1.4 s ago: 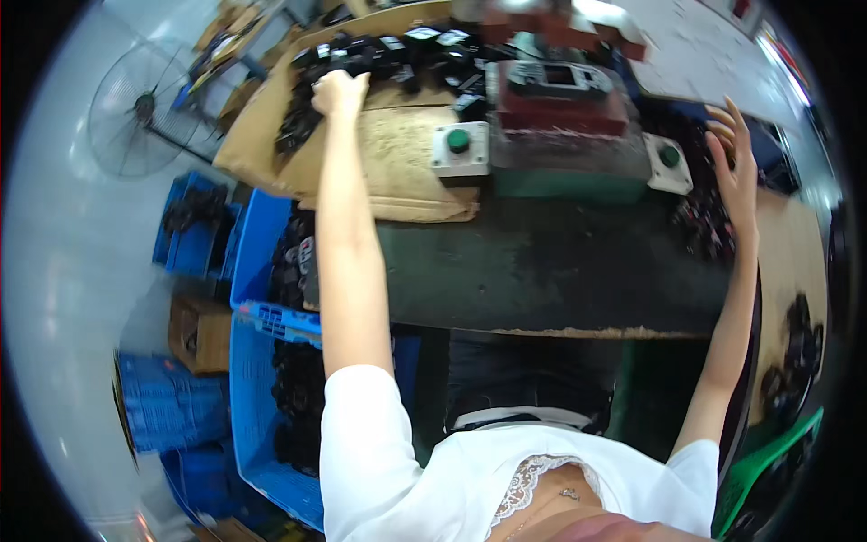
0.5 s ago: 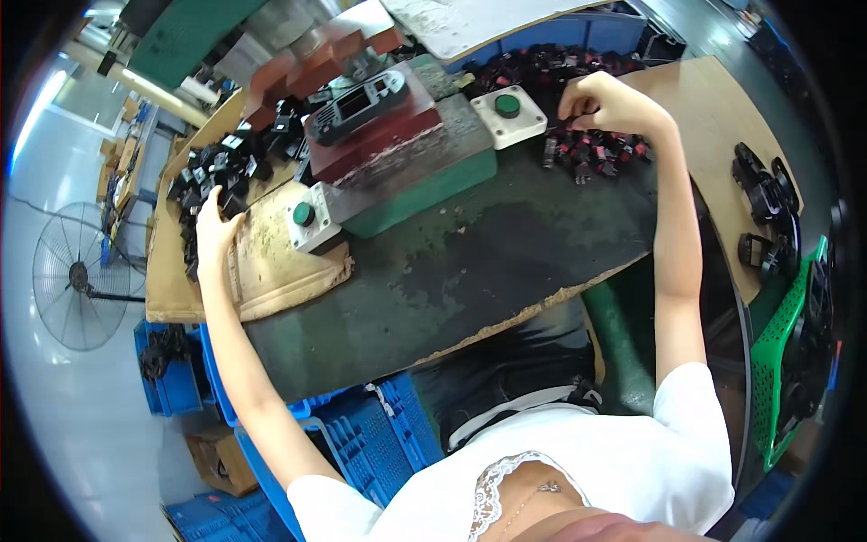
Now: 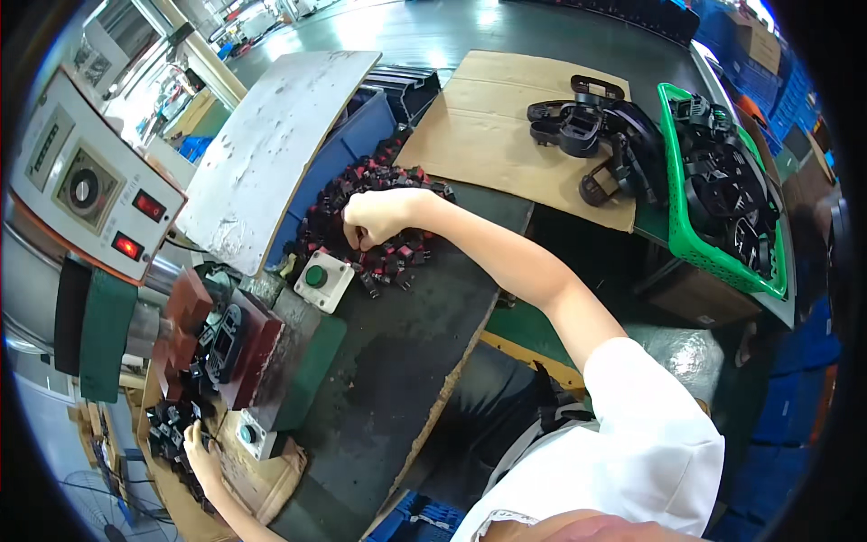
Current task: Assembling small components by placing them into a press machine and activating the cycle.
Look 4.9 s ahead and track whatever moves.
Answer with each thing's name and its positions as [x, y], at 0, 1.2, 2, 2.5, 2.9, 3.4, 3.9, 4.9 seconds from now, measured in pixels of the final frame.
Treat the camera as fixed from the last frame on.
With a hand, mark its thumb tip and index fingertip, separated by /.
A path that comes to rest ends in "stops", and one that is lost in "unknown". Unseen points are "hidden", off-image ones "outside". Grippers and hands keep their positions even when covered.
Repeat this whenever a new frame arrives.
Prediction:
black socket module: [203, 436] [180, 422] [214, 338] stops
red rocker switch: hidden hidden [348, 237] [301, 250] [233, 309] [229, 308] [231, 312] [231, 316]
left hand: [211, 445]/[195, 423] [192, 429]/[177, 412] [233, 335]/[209, 323] [223, 365]/[204, 351] [250, 432]/[238, 429] [260, 431]/[250, 433] [258, 430]/[250, 432] [263, 425]/[252, 433]
right hand: [368, 246]/[360, 245] [353, 251]/[330, 243] [363, 240]/[344, 236] [317, 254]/[294, 243] [239, 305]/[231, 298] [241, 300]/[235, 295] [237, 302]/[228, 297] [332, 266]/[318, 261]

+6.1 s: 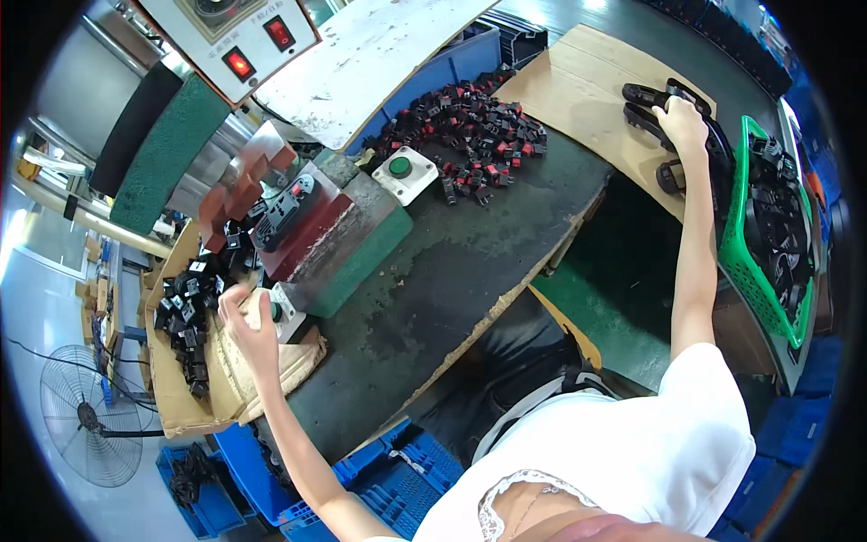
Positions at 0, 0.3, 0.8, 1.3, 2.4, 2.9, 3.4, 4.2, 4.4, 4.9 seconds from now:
black oval power strip housing: [284, 211] [284, 211] [276, 232] [237, 371] hidden hidden hidden hidden hidden hidden
black oval power strip housing: [660, 103] [663, 102] [504, 68] [281, 206] [287, 210] stops
black socket module: [280, 209] [280, 209] [275, 231] [234, 373] hidden hidden hidden hidden hidden hidden
black socket module: hidden hidden hidden hidden hidden hidden hidden [222, 257] [247, 234] [266, 212]
red rocker switch: [298, 190] [298, 190] [285, 204] [236, 347] hidden hidden hidden hidden hidden hidden
left hand: [261, 292]/[249, 292] [285, 224]/[261, 201] [296, 247]/[256, 224] [260, 382]/[210, 369] [243, 448]/[223, 451] [189, 325]/[183, 317] [195, 309]/[188, 295] [225, 262]/[220, 244] [262, 240]/[246, 221] [282, 216]/[260, 196]
right hand: [656, 110]/[671, 111] [669, 107]/[673, 105] [529, 89]/[516, 67] [305, 213]/[278, 220] [409, 89]/[393, 73] [410, 105]/[401, 107] [414, 86]/[402, 85] [450, 143]/[443, 131] [451, 144]/[445, 135] [362, 153]/[348, 142]

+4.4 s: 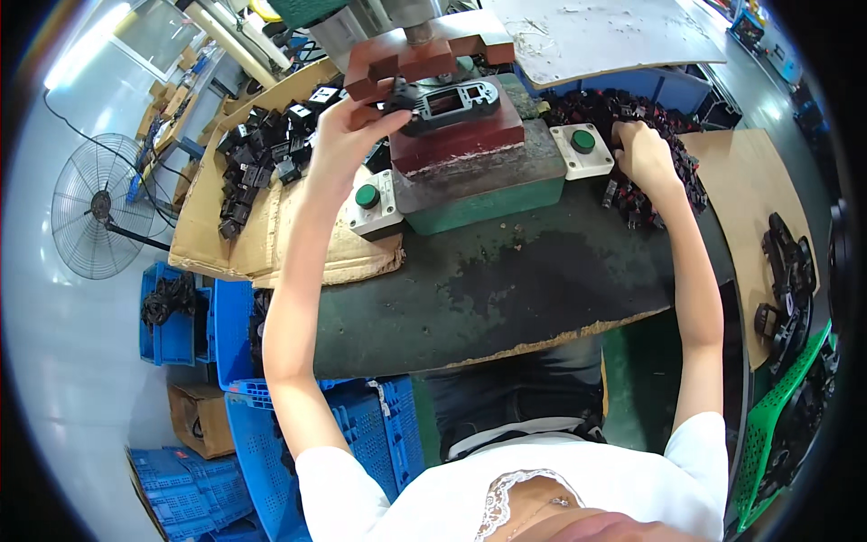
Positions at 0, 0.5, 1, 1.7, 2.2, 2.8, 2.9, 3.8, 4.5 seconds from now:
black oval power strip housing: [451, 106] [451, 106] [451, 106] [451, 106] [451, 106] [451, 106] [451, 106] [451, 106] [436, 97]
black socket module: [400, 103] [434, 94] [445, 92] [449, 95] [439, 101] [439, 101] [439, 101] [439, 101] [439, 93]
red rocker switch: hidden [543, 97] [475, 79] [468, 89] [470, 85] [469, 93] [469, 93] [469, 93] [467, 81]
left hand: [407, 119]/[398, 91] [443, 108]/[429, 75] [450, 109]/[440, 76] [453, 115]/[452, 87] [383, 174]/[376, 150] [381, 210]/[372, 208] [385, 213]/[370, 217] [382, 204]/[365, 202] [438, 118]/[396, 81]
right hand: [623, 151]/[622, 140] [560, 105]/[551, 85] [488, 85]/[480, 71] [484, 88]/[473, 80] [486, 87]/[479, 78] [596, 140]/[587, 130] [603, 152]/[594, 139] [661, 165]/[657, 137] [755, 221]/[758, 208]

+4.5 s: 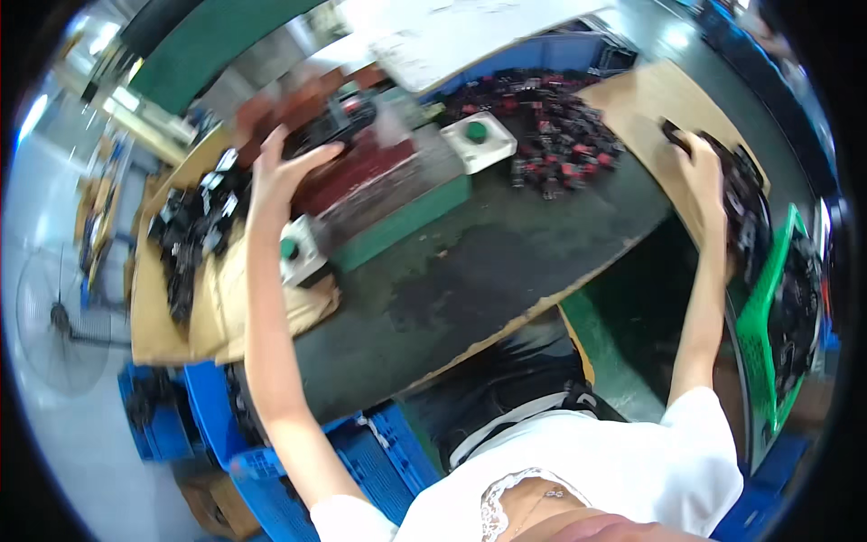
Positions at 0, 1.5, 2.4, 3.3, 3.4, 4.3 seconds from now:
black oval power strip housing: [332, 129] [198, 399] hidden hidden hidden hidden
black oval power strip housing: [684, 140] [541, 72] [347, 132] stops
black socket module: [332, 125] [197, 401] hidden hidden hidden hidden
black socket module: hidden hidden hidden [230, 254] [229, 219] [328, 126]
red rocker switch: [352, 107] [199, 380] hidden hidden hidden hidden
left hand: [339, 149]/[294, 123] [227, 398]/[187, 389] [219, 245]/[198, 226] [235, 263]/[226, 246] [228, 228]/[224, 218] [342, 139]/[315, 124]
right hand: [687, 150]/[687, 137] [554, 92]/[546, 50] [379, 129]/[341, 98] [537, 75]/[536, 74] [530, 85]/[528, 82] [518, 101]/[504, 89]

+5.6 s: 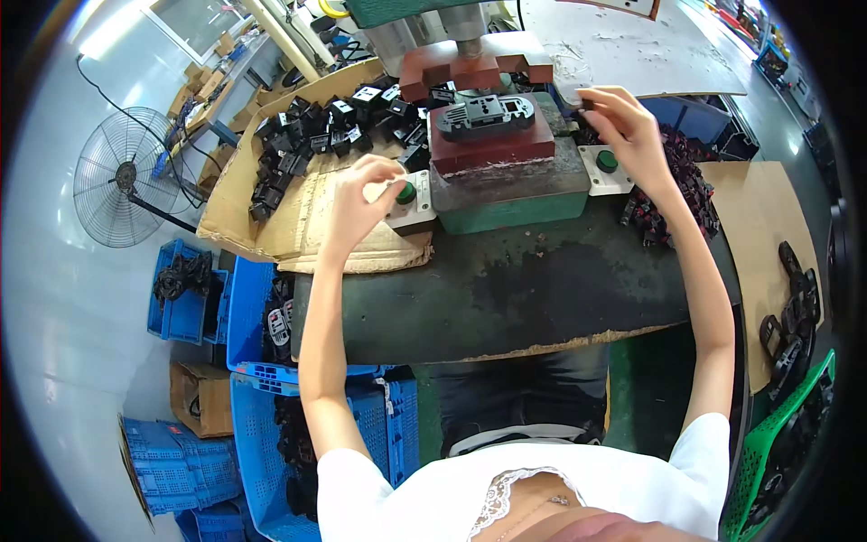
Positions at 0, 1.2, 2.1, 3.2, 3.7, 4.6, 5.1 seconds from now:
black oval power strip housing: [486, 118] [486, 118] [486, 118] [486, 118] [480, 117] [435, 178] [396, 214]
black oval power strip housing: hidden hidden hidden hidden [772, 338] [776, 264] [754, 237]
black socket module: [485, 108] [485, 108] [485, 108] [485, 108] [483, 112] [432, 181] [387, 217]
red rocker switch: [584, 103] [521, 101] [518, 105] [518, 105] [501, 111] [469, 174] [429, 185]
left hand: [405, 183]/[401, 173] [416, 204]/[411, 194] [415, 202]/[403, 179] [412, 184]/[408, 165] [471, 131]/[447, 95] [428, 196]/[399, 157] [412, 245]/[371, 194]
right hand: [591, 114]/[581, 91] [531, 104]/[523, 95] [620, 170]/[614, 158] [717, 228]/[717, 209] [783, 351]/[786, 329] [773, 268]/[784, 243] [753, 240]/[760, 219]

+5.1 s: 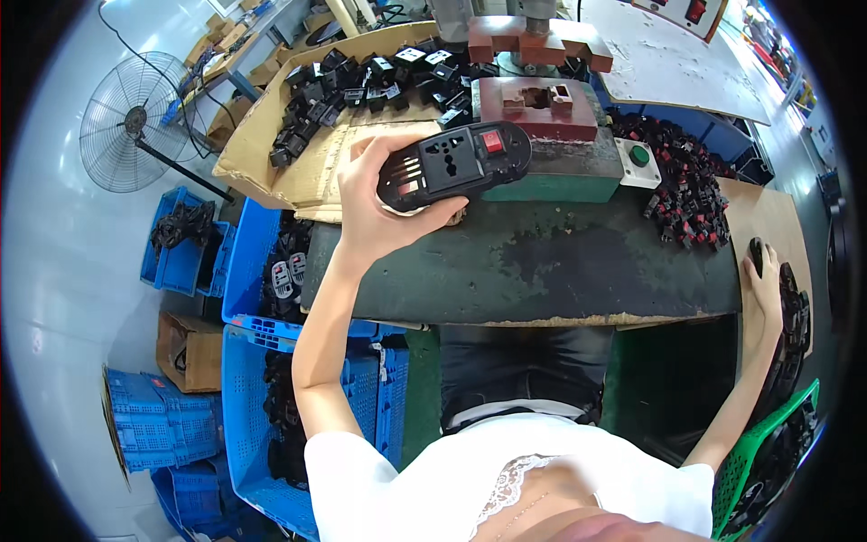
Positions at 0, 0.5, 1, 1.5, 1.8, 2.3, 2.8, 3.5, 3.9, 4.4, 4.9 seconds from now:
black oval power strip housing: [454, 164] [364, 178] [243, 255] hidden hidden hidden hidden hidden hidden hidden hidden
black oval power strip housing: [757, 257] [708, 160] [528, 94] [536, 94] stops
black socket module: [450, 163] [357, 180] [237, 258] hidden hidden hidden hidden hidden hidden hidden hidden
black socket module: hidden hidden hidden hidden hidden [383, 66] [492, 79] [517, 82] [528, 83] [517, 82] [534, 86]
red rocker switch: [492, 141] [393, 161] [249, 236] hidden hidden hidden hidden hidden hidden hidden hidden
red rocker switch: hidden hidden hidden hidden hidden hidden hidden [645, 139] [641, 131] [577, 82] [560, 86]
left hand: [456, 200]/[424, 144] [372, 209]/[338, 160] [256, 275]/[223, 247] [335, 131]/[339, 110] [422, 69]/[398, 55] [394, 68]/[380, 55] [476, 88]/[481, 56] [521, 99]/[513, 71] [530, 103]/[527, 69] [532, 95]/[526, 71] [538, 100]/[530, 84]
right hand: [756, 260]/[764, 241] [712, 185]/[714, 148] [541, 109]/[516, 84] [643, 118]/[632, 99] [696, 125]/[689, 122] [675, 143]/[672, 137] [665, 163]/[658, 145] [651, 144]/[649, 129] [643, 140]/[640, 128] [581, 93]/[588, 84] [566, 90]/[558, 79]

